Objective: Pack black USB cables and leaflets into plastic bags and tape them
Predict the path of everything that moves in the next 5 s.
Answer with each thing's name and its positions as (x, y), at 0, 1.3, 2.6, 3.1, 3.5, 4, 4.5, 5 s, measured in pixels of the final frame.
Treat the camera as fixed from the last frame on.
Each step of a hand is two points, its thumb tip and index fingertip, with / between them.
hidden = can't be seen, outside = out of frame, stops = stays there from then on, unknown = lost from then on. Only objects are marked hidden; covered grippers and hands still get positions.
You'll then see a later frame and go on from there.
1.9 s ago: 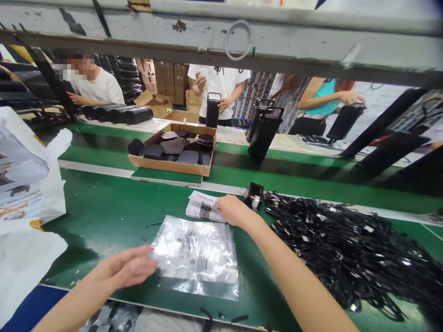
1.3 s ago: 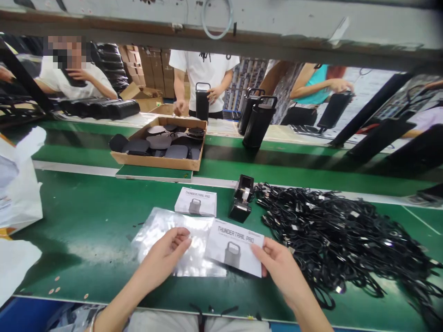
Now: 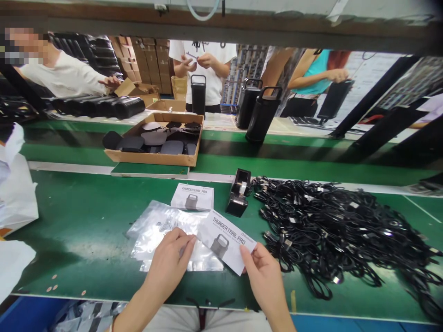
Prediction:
white product leaflet: (225, 242) (180, 236) (177, 236) (172, 244) (167, 250) (165, 240) (169, 237) (179, 235)
clear plastic bag: (166, 235) (172, 239) (169, 240) (166, 248) (164, 256) (162, 242) (165, 242) (178, 238)
coiled black USB cable: hidden hidden (216, 251) (219, 245) (216, 247) (213, 248) (213, 250) (184, 230)
left hand: (193, 240)/(195, 242) (207, 246)/(206, 250) (201, 240)/(198, 249) (205, 246)/(203, 252) (200, 241)/(197, 247) (196, 245)/(197, 249) (194, 240)/(192, 245) (181, 221)/(179, 226)
right hand: (240, 248)/(243, 256) (215, 241)/(213, 245) (229, 257)/(218, 255) (223, 251)/(219, 248) (228, 249)/(223, 249) (225, 250)/(219, 250) (226, 251)/(218, 252) (185, 228)/(185, 243)

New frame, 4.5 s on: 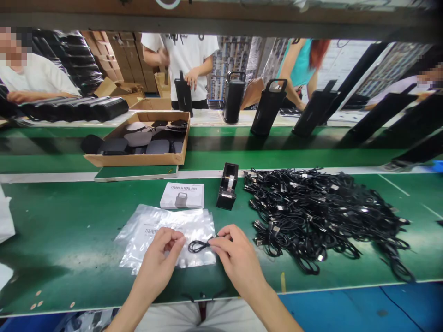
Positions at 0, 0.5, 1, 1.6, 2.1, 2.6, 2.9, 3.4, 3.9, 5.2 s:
white product leaflet: (158, 238) (166, 235) (155, 242) (175, 240) (182, 229) (182, 226) (188, 228) (185, 225) (187, 228) hidden
clear plastic bag: (154, 243) (164, 238) (155, 240) (175, 240) (182, 228) (182, 226) (188, 228) (185, 227) (187, 230) hidden
coiled black USB cable: (203, 245) (170, 230) (142, 251) (163, 242) (174, 234) (176, 233) (182, 235) (180, 237) (182, 240) hidden
left hand: (183, 238)/(183, 243) (166, 221)/(166, 226) (136, 224)/(161, 196) (156, 209)/(161, 212) (175, 212)/(177, 210) (164, 210)/(172, 207) (180, 211)/(183, 210) (174, 213)/(178, 216) (176, 214)/(179, 216) unknown
right hand: (216, 245)/(209, 246) (170, 227)/(173, 241) (128, 220)/(144, 213) (200, 222)/(201, 221) (194, 208)/(193, 212) (209, 207)/(195, 209) (218, 199)/(208, 197) (229, 188)/(232, 198) (223, 207)/(226, 217) (195, 201)/(194, 201)

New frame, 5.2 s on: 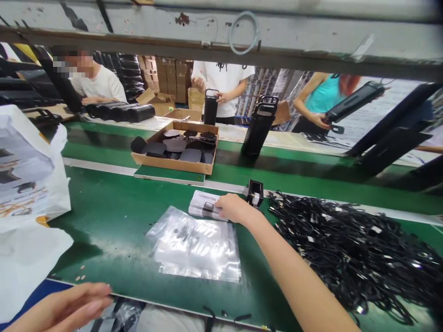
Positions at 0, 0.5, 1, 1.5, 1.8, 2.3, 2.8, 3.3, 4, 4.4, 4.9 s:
white product leaflet: (206, 205) (211, 261) (247, 258) (236, 254) (231, 275) (230, 262) (204, 238) (202, 236) (203, 239) (198, 241) (203, 241)
clear plastic bag: (195, 247) (195, 247) (197, 241) (195, 240) (193, 242) (203, 244) (215, 243) (211, 241) (211, 243) (203, 243) (202, 245)
coiled black USB cable: hidden hidden hidden hidden hidden hidden hidden (273, 236) (231, 262) (222, 255) (201, 241)
right hand: (224, 212)/(222, 212) (234, 258)/(235, 249) (267, 259)/(268, 273) (253, 259)/(256, 274) (248, 271)/(253, 287) (245, 262)/(242, 269) (280, 236)/(278, 239) (278, 239)/(275, 244) (240, 259)/(244, 272) (233, 255)/(234, 263) (218, 239)/(215, 249)

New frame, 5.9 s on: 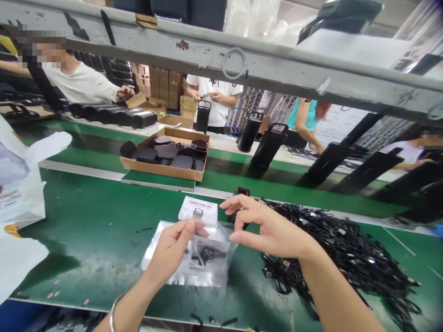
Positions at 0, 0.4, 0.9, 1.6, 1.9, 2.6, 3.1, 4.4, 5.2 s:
white product leaflet: (206, 255) (209, 251) (216, 247) (213, 243) (212, 248) (208, 237) (210, 237) hidden hidden
clear plastic bag: (206, 254) (209, 248) (216, 244) (213, 241) (212, 247) (209, 239) (211, 239) hidden hidden
coiled black USB cable: (205, 255) (206, 249) (217, 248) (218, 245) (216, 250) (214, 246) (215, 243) hidden hidden
white product leaflet: hidden hidden hidden hidden hidden hidden hidden (194, 212) (245, 265)
clear plastic bag: hidden hidden hidden hidden hidden hidden hidden (191, 255) (183, 245)
left hand: (196, 222)/(203, 230) (203, 224)/(204, 220) (205, 228)/(202, 234) (208, 226)/(206, 227) (204, 223)/(204, 224) (204, 222)/(201, 226) (206, 223)/(203, 229) (126, 245)/(145, 242) (207, 261)/(199, 254)
right hand: (235, 238)/(240, 241) (228, 226)/(223, 234) (243, 219)/(238, 222) (232, 228)/(225, 225) (237, 234)/(224, 227) (244, 209)/(241, 216) (234, 233)/(233, 245) (210, 216)/(206, 220) (258, 258)/(251, 252)

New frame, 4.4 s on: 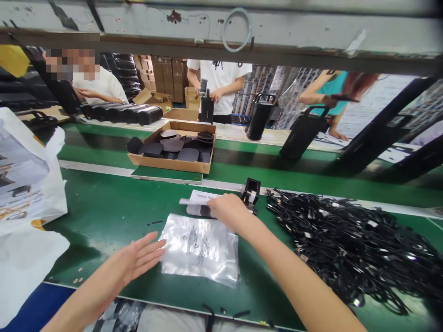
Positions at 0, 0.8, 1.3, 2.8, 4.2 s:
white product leaflet: (201, 205) (256, 259) (249, 255) (249, 272) (200, 236)
clear plastic bag: (199, 247) (191, 238) (190, 238) (189, 239) (193, 242)
left hand: (134, 239)/(153, 235) (215, 253)/(207, 247) (213, 247)/(209, 263) (214, 252)/(214, 253) (224, 251)/(220, 254)
right hand: (217, 209)/(214, 213) (270, 252)/(263, 245) (266, 253)/(259, 245) (260, 274)/(262, 289) (289, 251)/(295, 251)

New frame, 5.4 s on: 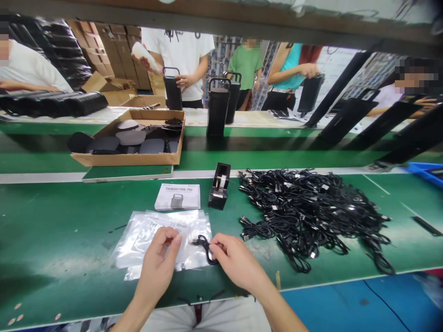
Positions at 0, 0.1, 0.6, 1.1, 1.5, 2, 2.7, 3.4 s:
white product leaflet: (165, 236) (165, 234) (165, 234) (167, 233) (151, 226) (184, 298) (179, 236) (182, 229)
clear plastic bag: (154, 242) (153, 241) (153, 241) (154, 241) (149, 230) (182, 291) (179, 233) (182, 231)
coiled black USB cable: (204, 247) (202, 249) (190, 243) (176, 238) (178, 259) (183, 313) (176, 239) (182, 239)
left hand: (180, 236)/(178, 240) (180, 238)/(179, 242) (189, 247)/(189, 251) (178, 231)/(177, 233) (125, 214)/(145, 192) (179, 254)/(191, 244) (166, 214)/(173, 213) (175, 217)/(179, 220)
right hand: (213, 246)/(213, 256) (211, 247)/(210, 257) (196, 243)/(194, 249) (177, 250)/(176, 249) (131, 223)/(145, 219) (191, 294)/(188, 274) (199, 226)/(198, 201) (226, 187)/(226, 190)

